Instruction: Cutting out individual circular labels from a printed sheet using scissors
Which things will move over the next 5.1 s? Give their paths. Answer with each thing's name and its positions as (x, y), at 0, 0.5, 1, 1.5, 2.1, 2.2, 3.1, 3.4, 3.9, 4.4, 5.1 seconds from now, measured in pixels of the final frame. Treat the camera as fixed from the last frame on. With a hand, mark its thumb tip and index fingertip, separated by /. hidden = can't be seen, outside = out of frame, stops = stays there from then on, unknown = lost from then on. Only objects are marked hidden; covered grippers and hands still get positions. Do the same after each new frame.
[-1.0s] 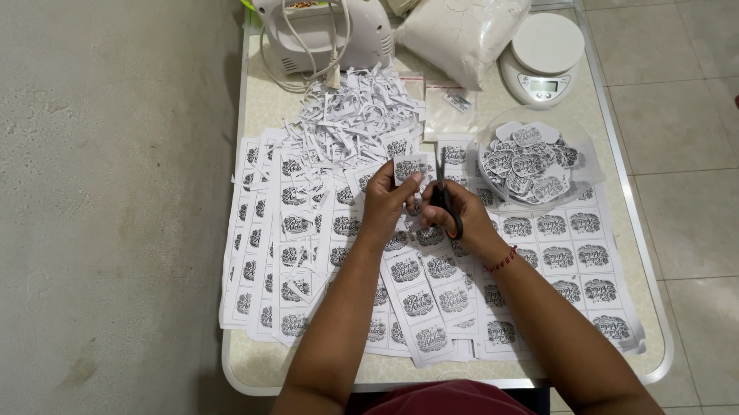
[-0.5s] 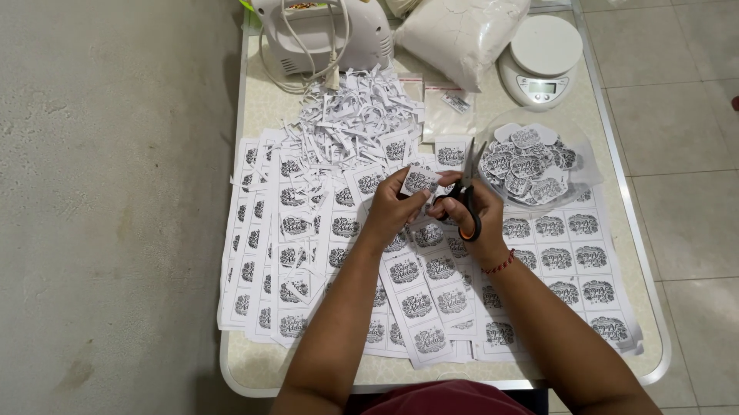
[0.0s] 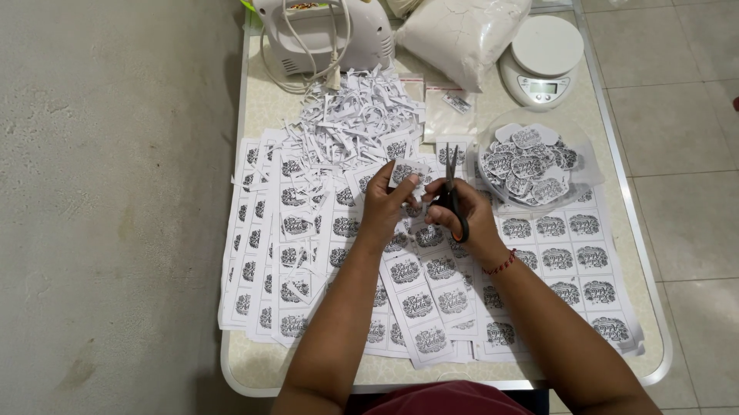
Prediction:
black-handled scissors: (450, 194) (434, 202) (435, 200) (434, 199) (435, 197) (435, 197) (431, 201) (431, 200) (432, 200) stops
small printed paper label: (410, 174) (411, 177) (412, 177) (410, 174) (409, 170) (409, 170) (401, 161) (402, 162) (406, 164) (413, 167) (416, 168)
left hand: (415, 177)/(410, 159) (423, 179)/(417, 176) (425, 178)/(420, 171) (421, 178)/(416, 175) (419, 175)/(412, 172) (418, 174)/(412, 171) (401, 165)/(397, 180) (403, 165)/(403, 182) (406, 167)/(406, 184) (413, 170)/(407, 192) (416, 171)/(411, 189)
right hand: (428, 210)/(427, 189) (414, 224)/(416, 206) (417, 223)/(421, 210) (417, 222)/(420, 207) (418, 219)/(420, 206) (418, 219)/(420, 206) (415, 226)/(418, 212) (415, 225)/(417, 212) (417, 223)/(419, 212) stops

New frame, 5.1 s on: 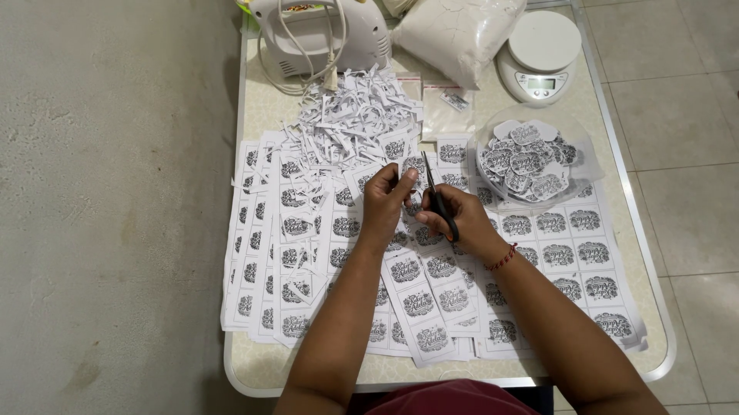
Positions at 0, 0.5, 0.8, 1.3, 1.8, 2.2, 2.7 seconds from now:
left hand: (413, 170)/(408, 189) (406, 166)/(407, 178) (403, 165)/(405, 173) (396, 162)/(398, 165) (403, 168)/(400, 159) (414, 175)/(408, 163) (413, 176)/(405, 162)

